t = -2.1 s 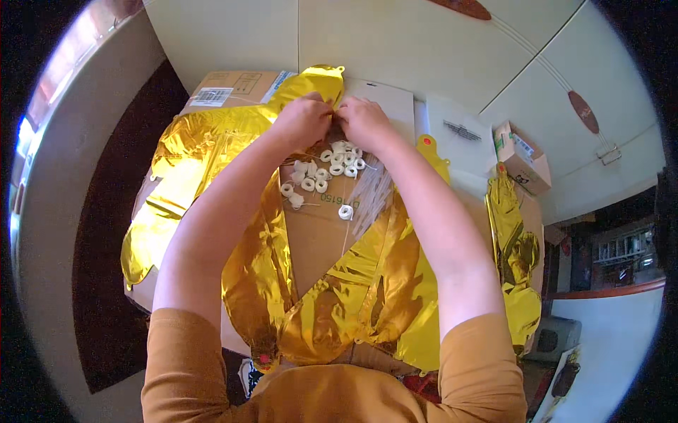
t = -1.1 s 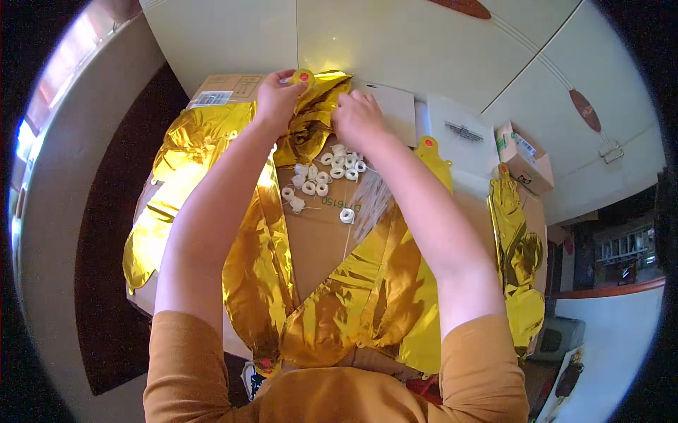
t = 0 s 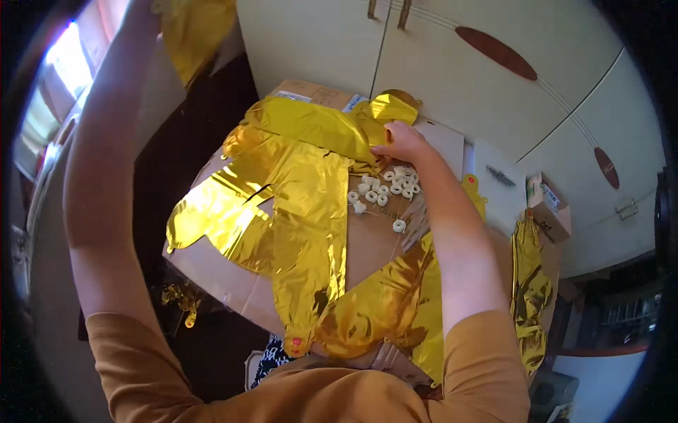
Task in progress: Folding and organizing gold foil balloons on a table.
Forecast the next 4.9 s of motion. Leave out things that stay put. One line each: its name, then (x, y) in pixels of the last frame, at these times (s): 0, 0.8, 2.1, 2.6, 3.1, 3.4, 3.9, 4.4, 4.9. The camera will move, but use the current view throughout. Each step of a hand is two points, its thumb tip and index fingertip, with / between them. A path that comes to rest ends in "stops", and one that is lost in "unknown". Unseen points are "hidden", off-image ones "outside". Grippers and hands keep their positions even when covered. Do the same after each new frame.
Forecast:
gold foil L-shaped balloon: (197, 34) (495, 249) (442, 310) (442, 317) (446, 323) (448, 327) (448, 327) (446, 327) (443, 321)
left hand: outside (606, 252)/(601, 144) (402, 271)/(412, 257) (421, 304)/(433, 293) (412, 310)/(424, 298) (413, 317)/(430, 304) (408, 322)/(426, 307) (408, 323)/(426, 309) (408, 326)/(427, 312)
right hand: (370, 151)/(382, 128) (573, 287)/(597, 200) (437, 370)/(441, 365) (433, 369)/(436, 363) (468, 383)/(481, 375) (441, 385)/(433, 385) (448, 374)/(435, 373) (440, 377)/(439, 377) (461, 363)/(467, 355)

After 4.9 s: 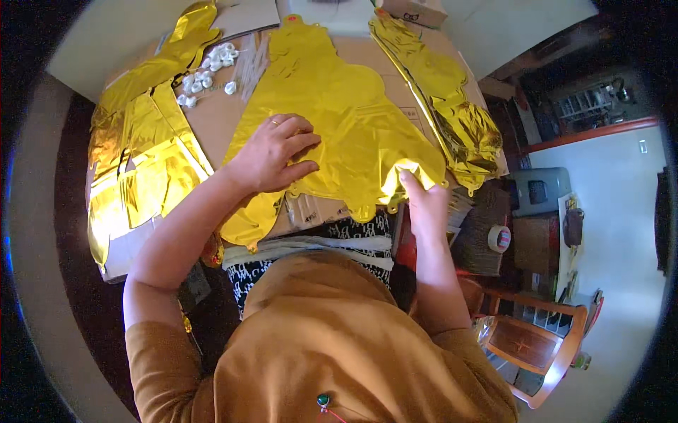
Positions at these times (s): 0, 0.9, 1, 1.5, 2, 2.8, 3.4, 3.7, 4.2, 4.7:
gold foil L-shaped balloon: (347, 143) (348, 141) (348, 141) (350, 144) (340, 153) (338, 156) (336, 157) (339, 167) (340, 172) (343, 145)
gold foil A-shaped balloon: (316, 108) (316, 108) (316, 108) (316, 108) (316, 108) (316, 108) (316, 108) (316, 108) (316, 108) (331, 118)
left hand: (308, 167)/(315, 140) (309, 166)/(317, 132) (310, 166)/(318, 132) (314, 170)/(323, 140) (305, 169)/(323, 136) (309, 167)/(324, 138) (310, 147)/(321, 130) (349, 152)/(363, 136) (348, 152)/(361, 136) (331, 121)/(337, 104)
right hand: (402, 174)/(405, 164) (403, 175)/(410, 158) (403, 174)/(411, 158) (396, 169)/(403, 161) (363, 194)/(360, 168) (371, 166)/(364, 145) (369, 171)/(360, 146) (368, 173)/(360, 145) (373, 200)/(364, 169) (367, 84)/(387, 77)

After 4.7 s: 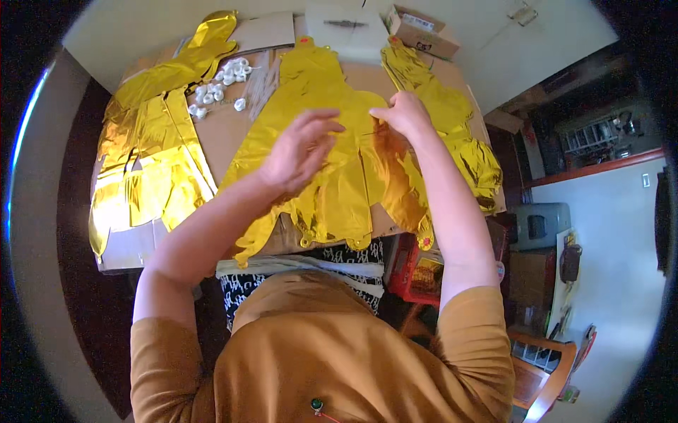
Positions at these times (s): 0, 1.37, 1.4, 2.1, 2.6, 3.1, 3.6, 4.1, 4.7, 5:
gold foil L-shaped balloon: (344, 169) (331, 159) (331, 159) (329, 159) (332, 160) (328, 163) (329, 166) (342, 170) stops
gold foil A-shaped balloon: (334, 143) (326, 139) (325, 139) (323, 144) (326, 145) (312, 150) (309, 154) (327, 155) (331, 156) (333, 155)
left hand: (332, 148)/(339, 132) (312, 125)/(314, 110) (320, 120)/(323, 106) (342, 114)/(352, 96) (342, 111)/(349, 96) (256, 163)/(262, 145) (252, 169)/(259, 149) (334, 181)/(341, 130) (332, 183)/(339, 133) (331, 189)/(339, 138)
right hand: (373, 112)/(394, 106) (363, 128)/(353, 109) (363, 128)/(353, 109) (367, 152)/(358, 131) (361, 125)/(355, 109) (362, 132)/(357, 113) (363, 132)/(356, 114) (362, 131)/(356, 112) (416, 186)/(427, 172) (421, 222)/(443, 217)

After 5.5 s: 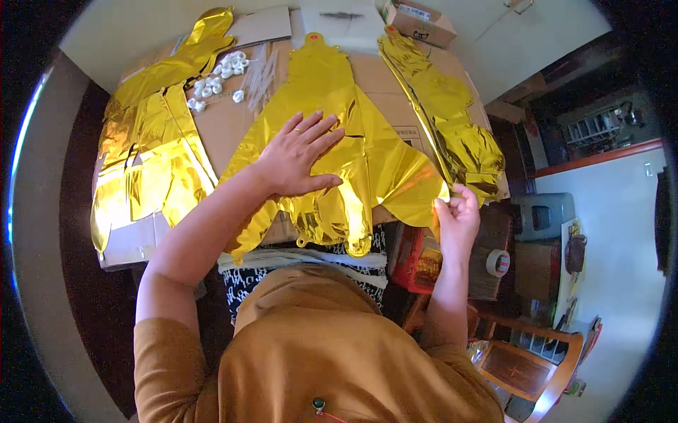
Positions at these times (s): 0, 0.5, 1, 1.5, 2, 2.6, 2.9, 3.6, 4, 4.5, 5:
gold foil A-shaped balloon: (337, 148) (338, 152) (332, 152) (330, 154) (329, 159) (323, 163) (318, 161) (313, 159) (321, 159) (327, 155) (328, 153)
left hand: (336, 180)/(341, 128) (335, 179)/(338, 127) (316, 164)/(339, 128) (305, 169)/(330, 131) (351, 127)/(365, 105) (350, 121)/(361, 103) (346, 106)/(354, 86) (243, 241)/(257, 245) (283, 250)/(283, 236) (286, 163)/(285, 129) (303, 167)/(293, 119)
right hand: (436, 202)/(453, 187) (388, 192)/(398, 160) (394, 146)/(393, 127) (357, 159)/(362, 125) (355, 169)/(360, 130) (363, 228)/(366, 178) (334, 175)/(348, 131) (336, 177)/(352, 134) (336, 182)/(350, 137) (343, 185)/(343, 139) (365, 170)/(343, 136)

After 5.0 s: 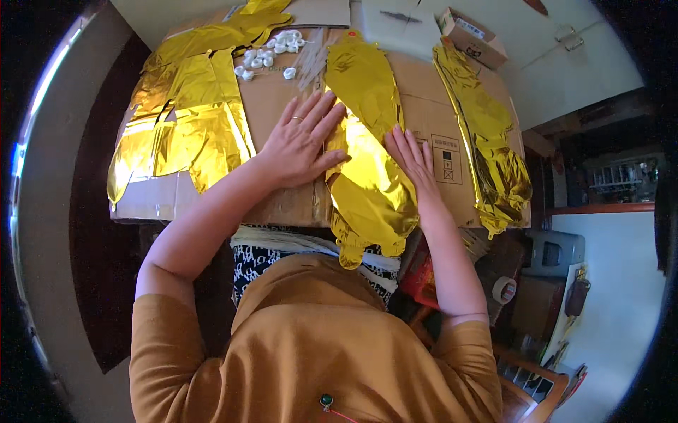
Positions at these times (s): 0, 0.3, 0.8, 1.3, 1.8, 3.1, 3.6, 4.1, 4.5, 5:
left hand: (343, 156)/(342, 107) (345, 165)/(348, 114) (345, 163)/(347, 113) (348, 152)/(342, 102) (346, 144)/(341, 94) (342, 139)/(336, 94) (338, 147)/(343, 116) (336, 124)/(336, 95) (351, 132)/(351, 96) (358, 158)/(356, 109)
right hand: (402, 172)/(388, 134) (396, 170)/(388, 134) (341, 218)/(337, 183) (338, 242)/(337, 209) (339, 229)/(339, 193) (355, 187)/(359, 165) (341, 196)/(335, 169) (341, 202)/(331, 174) (339, 209)/(333, 175) (356, 148)/(350, 139)

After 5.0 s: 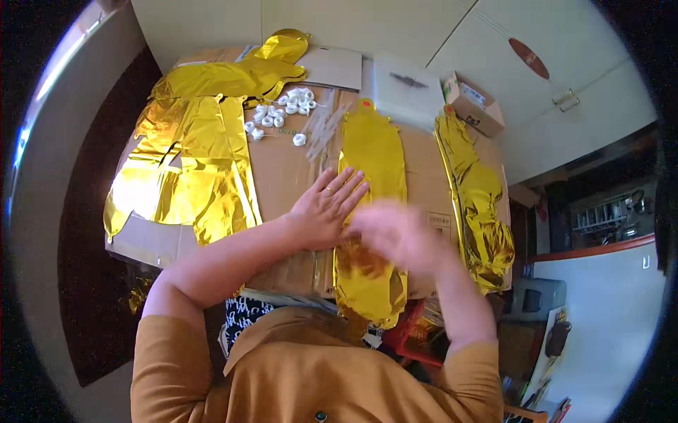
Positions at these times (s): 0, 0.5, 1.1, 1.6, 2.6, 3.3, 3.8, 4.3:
gold foil A-shaped balloon: (372, 206) (372, 206) (372, 206) (372, 206) (372, 206) (372, 206) (365, 272) (365, 272)
printed FALL packaging card: (332, 68) (337, 68) (360, 55) (464, 182) (379, 228) (377, 234) stops
left hand: (360, 230)/(363, 183) (368, 226)/(368, 181) (371, 212)/(375, 182) (325, 218)/(325, 192) (327, 304)/(356, 272) (322, 293)/(348, 270) (325, 284)/(342, 267) (326, 282)/(342, 265)
right hand: (362, 231)/(357, 218) (356, 96)/(354, 90) (391, 56)/(388, 54) (465, 232)/(470, 215) (422, 281)/(412, 249) (414, 295)/(407, 262) (413, 280)/(407, 263) (413, 278)/(407, 262)

